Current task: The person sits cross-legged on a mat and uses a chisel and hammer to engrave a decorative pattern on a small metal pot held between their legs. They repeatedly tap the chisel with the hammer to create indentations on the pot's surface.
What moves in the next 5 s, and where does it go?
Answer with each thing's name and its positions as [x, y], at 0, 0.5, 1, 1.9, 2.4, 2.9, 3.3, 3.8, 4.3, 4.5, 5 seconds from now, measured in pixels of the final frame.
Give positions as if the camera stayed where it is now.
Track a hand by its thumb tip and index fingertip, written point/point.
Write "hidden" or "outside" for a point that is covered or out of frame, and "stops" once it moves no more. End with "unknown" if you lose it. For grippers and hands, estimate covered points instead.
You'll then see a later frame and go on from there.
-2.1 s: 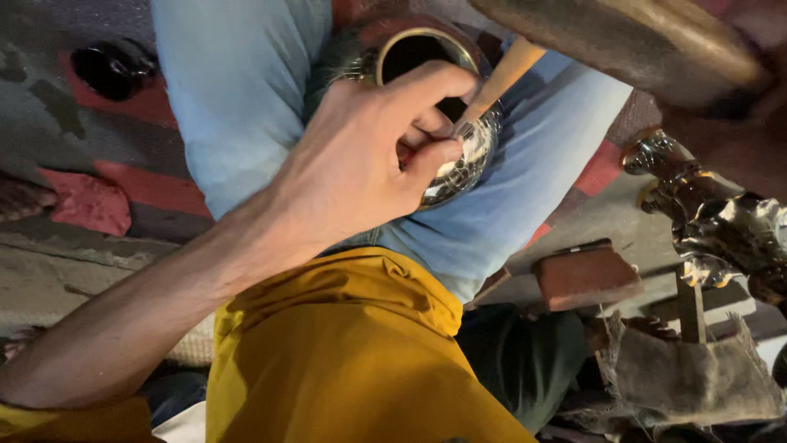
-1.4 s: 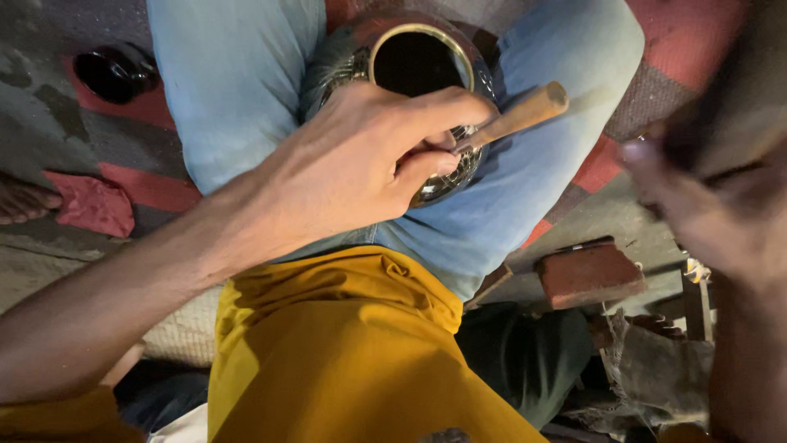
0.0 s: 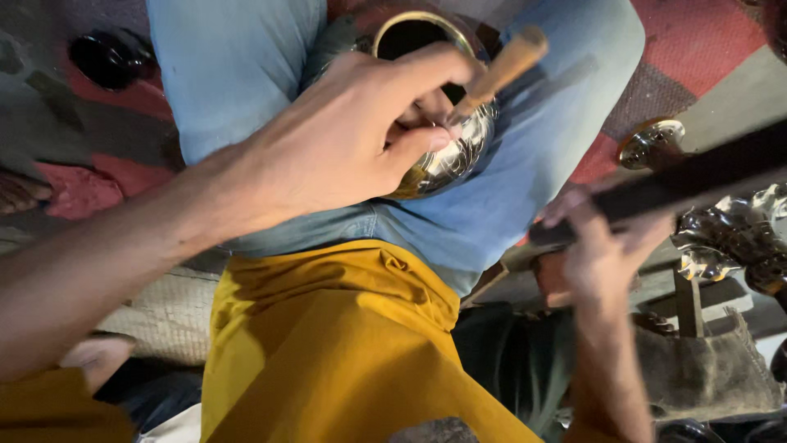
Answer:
wooden-handled chisel: [488, 84] [490, 97] [428, 89] [496, 123] [517, 183] [491, 236] [522, 143] [484, 109] [424, 109] [414, 120] [438, 130]
dark wooden mallet stick: [676, 182] [602, 48] [766, 34] [782, 90] [614, 181] [582, 292] [645, 212] [723, 129] [740, 72] [741, 75] [743, 97]
left hand: [466, 131]/[496, 75] [445, 139]/[474, 95] [424, 146]/[417, 94] [448, 161]/[472, 123] [456, 189]/[501, 169] [474, 182]/[523, 180] [463, 164]/[515, 132] [438, 154]/[467, 102] [415, 161]/[404, 125] [412, 164]/[398, 127] [423, 169]/[417, 132]
right hand: [570, 191]/[590, 188] [643, 120]/[660, 92] [660, 100]/[677, 77] [655, 138]/[679, 148] [564, 208]/[592, 206] [521, 254]/[535, 258] [527, 228]/[546, 230] [639, 146]/[652, 146] [634, 123]/[641, 120] [634, 128]/[640, 120] [645, 138]/[646, 118]

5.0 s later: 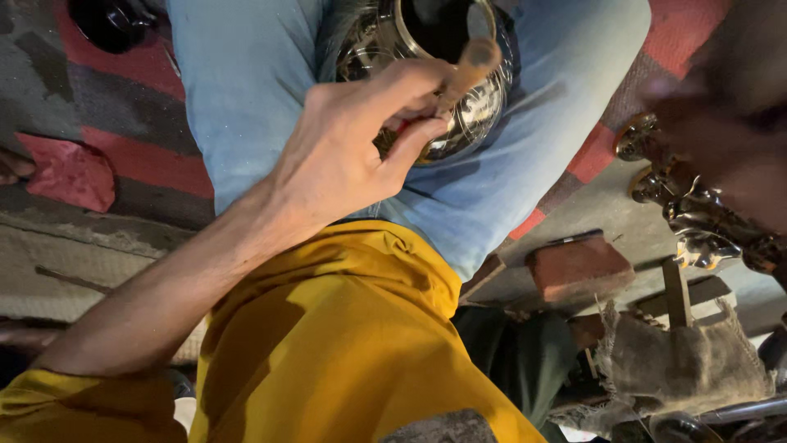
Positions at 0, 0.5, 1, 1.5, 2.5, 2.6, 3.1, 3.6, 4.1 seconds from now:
wooden-handled chisel: [461, 84] [514, 115] [512, 151] [497, 201] [497, 94] [494, 98] [426, 107] [435, 123] [489, 159]
dark wooden mallet stick: [744, 62] [618, 92] [658, 188] [573, 266] [691, 118] [640, 109] [619, 69] [563, 87] [603, 149]
left hand: [443, 126]/[442, 83] [468, 133]/[498, 102] [449, 157]/[495, 136] [466, 159]/[513, 158] [450, 129]/[477, 89] [450, 131]/[476, 91] [423, 140]/[417, 107] [428, 145]/[427, 108] [442, 167]/[478, 145]
right hand: [652, 105]/[651, 87] [638, 148]/[668, 159] [567, 195]/[597, 194] [504, 227]/[513, 237] [592, 160]/[594, 176] [607, 154]/[614, 163] [616, 140]/[630, 129] [612, 156]/[634, 142] [571, 186]/[600, 202]

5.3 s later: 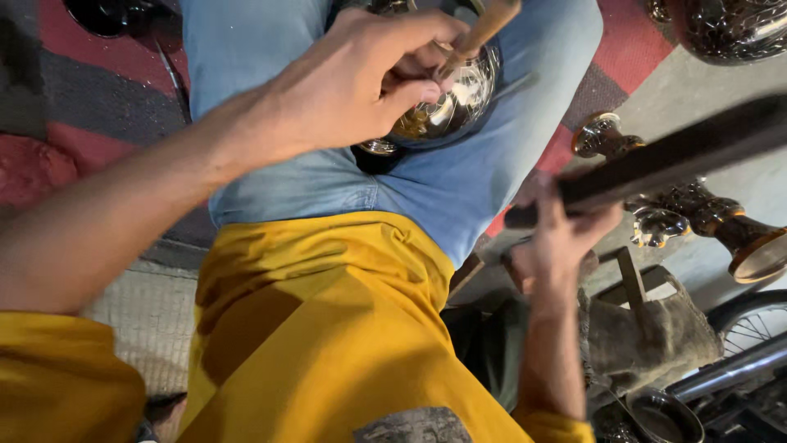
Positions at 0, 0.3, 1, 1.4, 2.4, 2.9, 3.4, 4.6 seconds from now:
wooden-handled chisel: [472, 42] [469, 73] [451, 72] [445, 70] [490, 155] [528, 75] outside outside
dark wooden mallet stick: [658, 162] [648, 76] [713, 51] [671, 61] [565, 182] [652, 212] [656, 73] outside
left hand: [443, 90]/[473, 43] [439, 109]/[457, 66] [429, 113]/[434, 66] [426, 119]/[430, 67] [442, 143]/[484, 135] [450, 78]/[495, 61] [439, 17]/outside [450, 33]/outside
right hand: [550, 176]/[596, 170] [580, 131]/[593, 132] [637, 98]/[649, 101] [639, 111]/[657, 84] [534, 174]/[559, 175] [542, 192]/[567, 193] [559, 115]/[576, 96] [593, 61]/[611, 63]

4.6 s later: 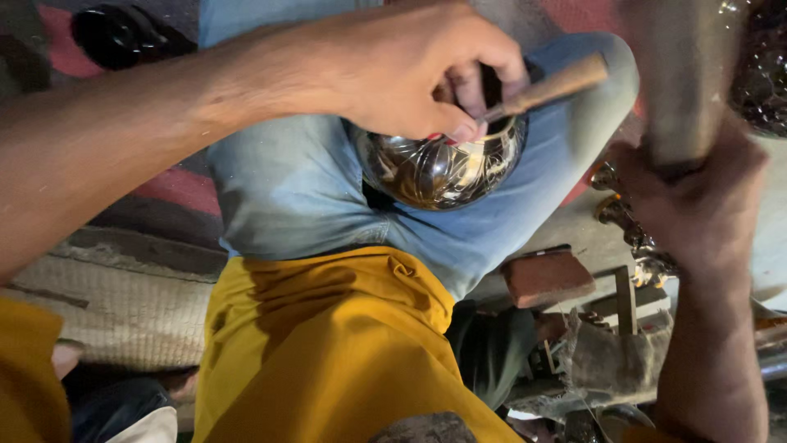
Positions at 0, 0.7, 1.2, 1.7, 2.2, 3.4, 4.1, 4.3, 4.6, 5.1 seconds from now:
wooden-handled chisel: [541, 92] [530, 82] [548, 137] [528, 199] [550, 157] [539, 130] [506, 94] [488, 102] [494, 82] [511, 107]
dark wooden mallet stick: [682, 80] [741, 71] [651, 131] [671, 270] [696, 207] [647, 119] [696, 60] [643, 58] [688, 67] [703, 73]
left hand: [476, 137]/[508, 105] [476, 131]/[503, 90] [470, 151]/[510, 129] [456, 181]/[509, 187] [488, 164]/[561, 145] [470, 156]/[521, 123] [449, 144]/[479, 98] [445, 154]/[464, 102] [463, 148]/[488, 83] [458, 149]/[479, 110]
right hand: [625, 153]/[643, 161] [655, 123]/[659, 120] [617, 187]/[639, 188] [573, 230]/[582, 241] [580, 222]/[612, 212] [632, 166]/[658, 175] [650, 129]/[652, 119] [673, 121]/[646, 123] [635, 124]/[632, 107] [659, 140]/[662, 118]

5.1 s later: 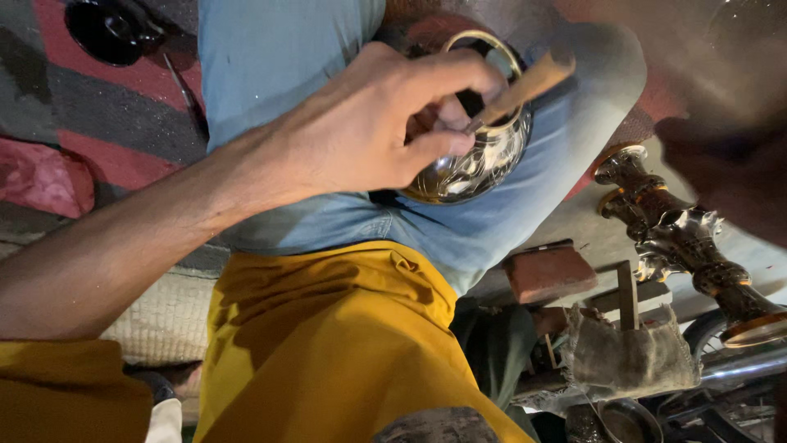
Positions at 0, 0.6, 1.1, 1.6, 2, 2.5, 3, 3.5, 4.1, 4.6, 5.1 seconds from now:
wooden-handled chisel: [516, 96] [545, 184] [509, 231] [518, 233] [528, 140] [527, 157] [493, 124] [452, 117] [499, 114] [507, 137] [522, 162]
dark wooden mallet stick: [713, 62] [638, 219] [609, 301] [618, 263] [677, 232] [730, 172] [743, 183] [757, 62] [698, 65] [634, 89] [733, 197]
left hand: [461, 140]/[484, 100] [460, 169]/[512, 167] [474, 185]/[528, 188] [487, 185]/[543, 176] [467, 174]/[518, 137] [464, 175]/[517, 143] [450, 163]/[477, 117] [434, 167]/[438, 126] [460, 163]/[480, 113] [468, 167]/[493, 127] [468, 173]/[512, 147]
right hand: [667, 131]/[670, 109] [598, 217]/[606, 219] [555, 260]/[565, 278] [545, 256]/[552, 262] [588, 228]/[603, 224] [627, 189]/[641, 196] [684, 131]/[688, 152] [668, 119]/[680, 130] [645, 135]/[659, 134] [650, 157]/[667, 148] [642, 192]/[669, 200]

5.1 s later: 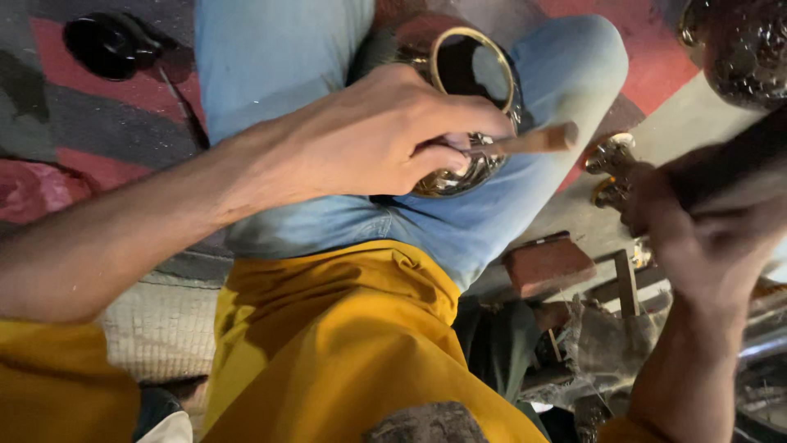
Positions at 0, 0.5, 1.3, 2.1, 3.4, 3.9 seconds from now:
wooden-handled chisel: [519, 144] [520, 192] [545, 191] [509, 165] [446, 106] [475, 115]
dark wooden mallet stick: [726, 170] [624, 242] [631, 243] [651, 166] [611, 49] [752, 55]
left hand: [467, 159]/[508, 130] [456, 186]/[509, 179] [478, 177]/[543, 172] [454, 176]/[497, 155] [440, 159]/[452, 96] [455, 159]/[464, 113]
right hand: [636, 172]/[664, 178] [586, 233]/[613, 227] [534, 232]/[551, 231] [614, 185]/[628, 193] [656, 120]/[670, 97] [654, 114]/[667, 111]

